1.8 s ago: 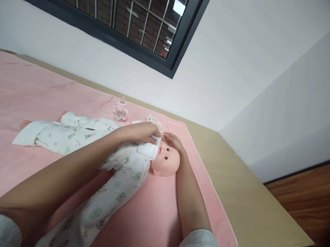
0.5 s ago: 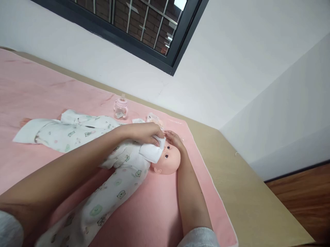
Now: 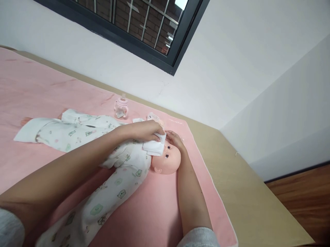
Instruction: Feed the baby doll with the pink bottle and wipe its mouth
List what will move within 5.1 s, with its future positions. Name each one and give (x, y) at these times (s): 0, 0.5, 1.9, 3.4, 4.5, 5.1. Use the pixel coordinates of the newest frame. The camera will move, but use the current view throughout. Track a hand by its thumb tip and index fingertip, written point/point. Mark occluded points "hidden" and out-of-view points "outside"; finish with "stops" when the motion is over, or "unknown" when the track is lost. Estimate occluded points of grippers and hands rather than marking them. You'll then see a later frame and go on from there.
white folded tissue: (155, 146) (152, 152) (155, 144) (159, 127) (158, 126) (164, 125)
left hand: (159, 139)/(155, 140) (158, 145)/(151, 142) (156, 137)/(153, 137) (158, 122)/(152, 124) (151, 115)/(158, 115) (124, 88)/(128, 85)
right hand: (166, 132)/(166, 131) (166, 133)/(166, 131) (166, 133)/(165, 131) (167, 121)/(164, 115) (157, 122)/(162, 121) (167, 117)/(164, 117)

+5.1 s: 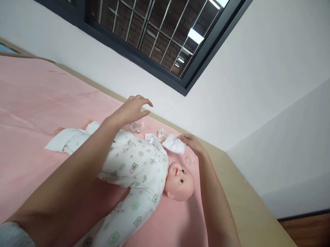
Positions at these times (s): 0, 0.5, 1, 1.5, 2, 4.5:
white folded tissue: (174, 144) (165, 133) stops
pink baby bottle: (137, 126) (137, 126) (137, 126) (137, 126) (137, 126) (154, 125)
clear bottle cap: (189, 161) (189, 161) (189, 161) (196, 155) (192, 157) hidden
left hand: (149, 111)/(152, 107) (151, 108)/(152, 107) (148, 110)/(148, 109) (148, 105)/(139, 82) (140, 119)/(134, 102) (154, 129)/(155, 117)
right hand: (181, 138)/(178, 138) (171, 139)/(170, 131) (183, 141)/(182, 138) (194, 154)/(195, 151) (187, 156)/(191, 153) unknown

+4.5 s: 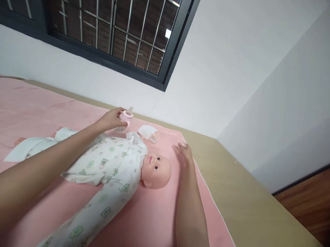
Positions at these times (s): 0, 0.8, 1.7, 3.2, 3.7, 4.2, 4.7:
pink baby bottle: (124, 120) (139, 129) (135, 127) (136, 129) (136, 130) (176, 135) (180, 147)
clear bottle cap: hidden (154, 116) (144, 119) (145, 121) (144, 121) (183, 127) (186, 139)
left hand: (126, 124)/(128, 113) (138, 135)/(148, 119) (142, 136)/(144, 112) (143, 138)/(145, 114) (144, 138)/(146, 115) (142, 129)/(144, 118) (138, 124)/(139, 122)

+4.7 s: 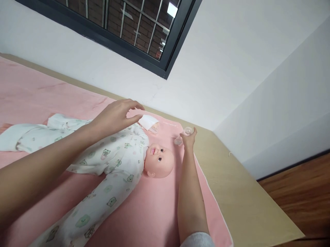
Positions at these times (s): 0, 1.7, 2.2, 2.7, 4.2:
pink baby bottle: (181, 139) (184, 140) (184, 140) (183, 140) (156, 116)
clear bottle cap: (188, 131) (190, 133) (190, 133) (191, 133) (181, 111)
baby doll in white patterned pajamas: (110, 152) (117, 161) (117, 162) (119, 163) (110, 153)
left hand: (144, 114)/(144, 112) (176, 135)/(167, 149) (176, 140)/(167, 151) (175, 149)/(165, 152) (155, 121)/(159, 109)

